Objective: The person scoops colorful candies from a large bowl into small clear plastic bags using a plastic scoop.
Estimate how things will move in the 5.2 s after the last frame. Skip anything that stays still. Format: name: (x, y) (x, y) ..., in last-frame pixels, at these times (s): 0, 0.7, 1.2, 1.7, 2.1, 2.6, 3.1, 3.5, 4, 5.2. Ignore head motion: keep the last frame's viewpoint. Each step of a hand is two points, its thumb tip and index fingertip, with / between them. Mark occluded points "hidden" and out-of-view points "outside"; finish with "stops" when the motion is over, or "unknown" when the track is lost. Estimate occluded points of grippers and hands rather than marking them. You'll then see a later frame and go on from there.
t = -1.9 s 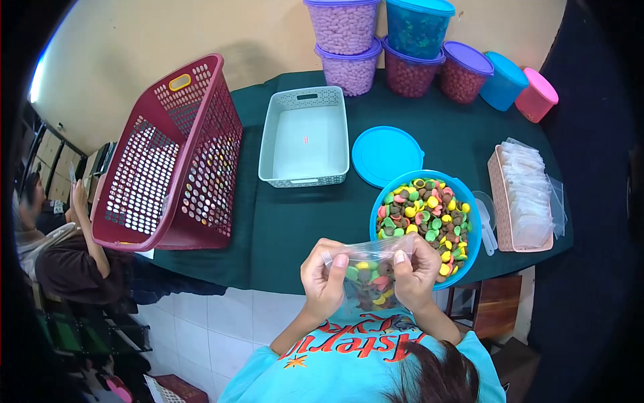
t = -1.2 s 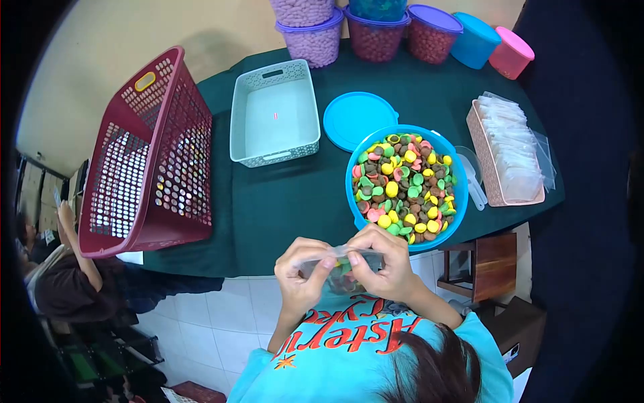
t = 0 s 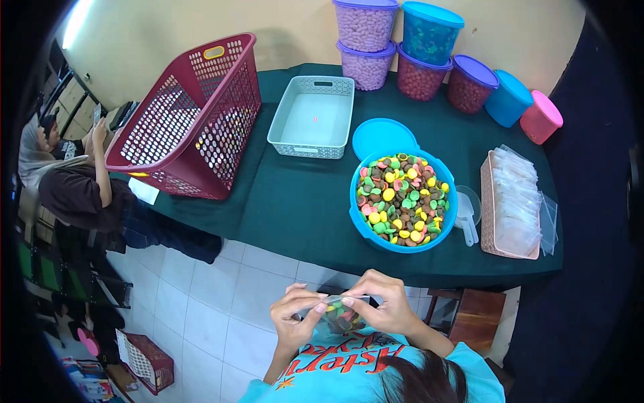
clear zip bag filled with candies: (340, 314) (276, 309) (241, 298) (204, 265) (195, 207) (121, 139) (172, 155) (172, 155) hidden hidden
left hand: (324, 303)/(322, 300) (207, 292)/(211, 290) (187, 313)/(189, 299) (154, 270)/(152, 257) (148, 230)/(147, 219) (99, 157)/(105, 140) (94, 167)/(105, 135) (100, 172)/(117, 136) (181, 212)/(224, 186) (472, 270)/(474, 269)
right hand: (347, 302)/(346, 296) (237, 289)/(234, 287) (186, 279)/(184, 277) (164, 278)/(164, 272) (152, 235)/(149, 214) (167, 211)/(173, 197) (164, 220)/(175, 210) (176, 239)/(191, 232) (283, 323)/(300, 313) (500, 275)/(504, 271)

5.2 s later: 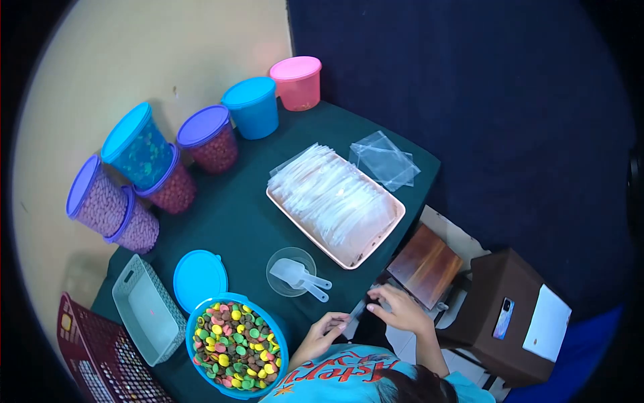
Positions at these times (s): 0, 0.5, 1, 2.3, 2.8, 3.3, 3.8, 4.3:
clear plastic zip bag: hidden (365, 227) (368, 211) (211, 354) (211, 338) (228, 385) (246, 375) (260, 375)
left hand: (344, 327)/(348, 318) (359, 286)/(356, 278) (366, 278)/(357, 269) outside/(230, 390) (236, 378)/(229, 380) (257, 398)/(218, 348) (231, 375)/(215, 359) (249, 385)/(225, 364)
right hand: (371, 309)/(373, 295) (384, 209)/(385, 189) (390, 177)/(389, 179) (244, 396)/(241, 395) (236, 374)/(235, 374) (261, 373)/(248, 378) (296, 291)/(287, 276) (310, 276)/(304, 265)

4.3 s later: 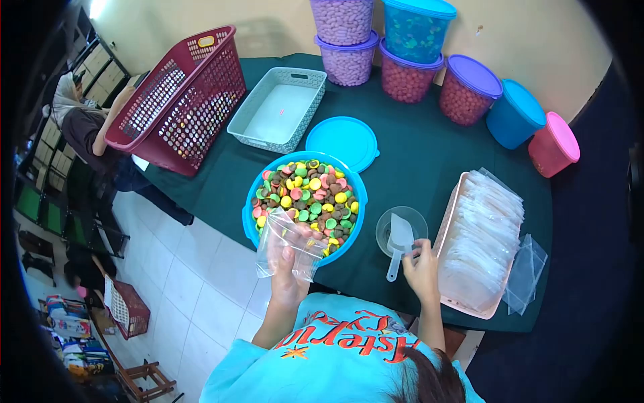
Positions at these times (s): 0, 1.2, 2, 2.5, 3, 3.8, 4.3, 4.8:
clear plastic zip bag: (289, 248) (270, 199) (238, 185) (286, 226) (308, 228) (308, 222) (305, 218) (307, 229)
large translucent plastic scoop: (402, 237) (284, 220) (255, 197) (309, 241) (318, 238) (330, 237) (324, 237) (326, 243)
left hand: (281, 248)/(289, 210) (267, 212)/(292, 179) (268, 219)/(285, 185) (176, 194)/(239, 166) (263, 209)/(261, 195) (258, 201)/(252, 192) (272, 206)/(264, 186) (268, 199)/(270, 169)
right hand: (408, 255)/(417, 245) (295, 256)/(299, 249) (300, 230)/(310, 218) (349, 266)/(346, 272) (352, 269)/(360, 268) (377, 253)/(381, 267) (362, 259)/(372, 270) (370, 263)/(377, 276)

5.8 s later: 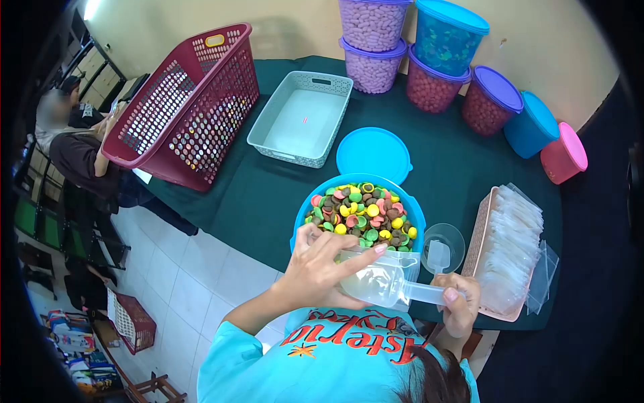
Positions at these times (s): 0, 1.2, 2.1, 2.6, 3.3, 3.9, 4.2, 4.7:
clear plastic zip bag: (374, 277) (274, 249) (250, 247) (263, 244) (286, 228) stops
large translucent plastic scoop: (390, 287) (416, 203) (383, 179) (393, 194) (425, 205) (411, 243) (397, 240) (387, 231)
left hand: (367, 301)/(381, 251) (275, 282)/(273, 221) (235, 274)/(260, 224) (257, 277)/(271, 216) (282, 265)/(290, 201) stops
right hand: (444, 297)/(446, 304) (414, 199)/(417, 189) (377, 188)/(376, 177) (391, 185)/(396, 182) (417, 204)/(423, 193) (408, 237)/(414, 229) (391, 234)/(396, 229) (391, 223)/(393, 220)

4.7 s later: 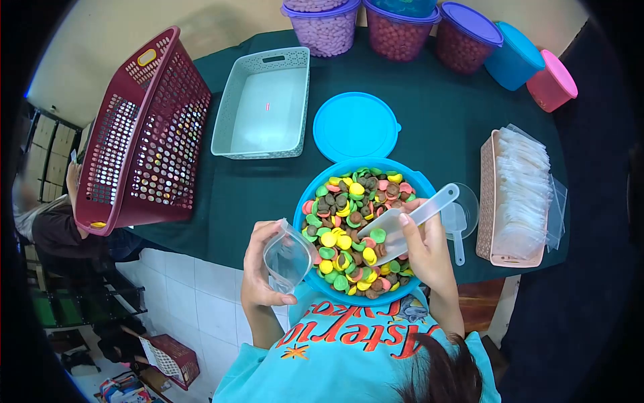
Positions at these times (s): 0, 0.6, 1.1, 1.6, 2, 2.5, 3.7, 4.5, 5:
clear plastic zip bag: (288, 258) (312, 263) (264, 254) (261, 256) (267, 255) (267, 249) (283, 250) (295, 256) (294, 261)
large translucent plastic scoop: (401, 225) (375, 237) (338, 266) (348, 252) (376, 247) (449, 238) (433, 248) (427, 246) (425, 240)
left hand: (296, 305)/(278, 220) (338, 296)/(310, 229) (291, 291)/(249, 224) (286, 294)/(248, 225) (292, 295)/(254, 225) (291, 286)/(255, 221) (307, 287)/(268, 222) (320, 293)/(279, 224) (319, 296)/(277, 230)
right hand: (404, 217)/(404, 209) (370, 236)/(381, 210) (318, 275)/(323, 261) (328, 267)/(334, 251) (356, 260)/(363, 240) (446, 231)/(453, 219) (491, 248)/(494, 230) (477, 249)/(479, 242) (474, 239)/(473, 234)

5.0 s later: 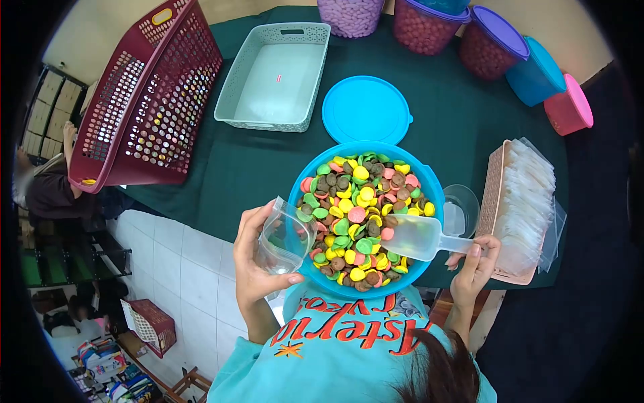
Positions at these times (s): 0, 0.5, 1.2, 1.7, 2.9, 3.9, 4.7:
clear plastic zip bag: (285, 240) (287, 240) (268, 241) (278, 237) (284, 233) (316, 248) (275, 236)
large translucent plastic scoop: (424, 238) (395, 243) (409, 236) hidden (400, 238) (419, 243) (398, 181)
left hand: (307, 282)/(272, 204) (311, 281)/(275, 204) (293, 282)/(256, 209) (300, 280)/(264, 204) (305, 275)/(274, 200) (350, 284)/(328, 208) (288, 282)/(266, 200)
right hand: (475, 245)/(475, 240) (441, 248)/(449, 229) (325, 249)/(320, 225) (387, 253)/(385, 235) (457, 228)/(446, 227) (493, 238)/(480, 224) (436, 109)/(425, 130)

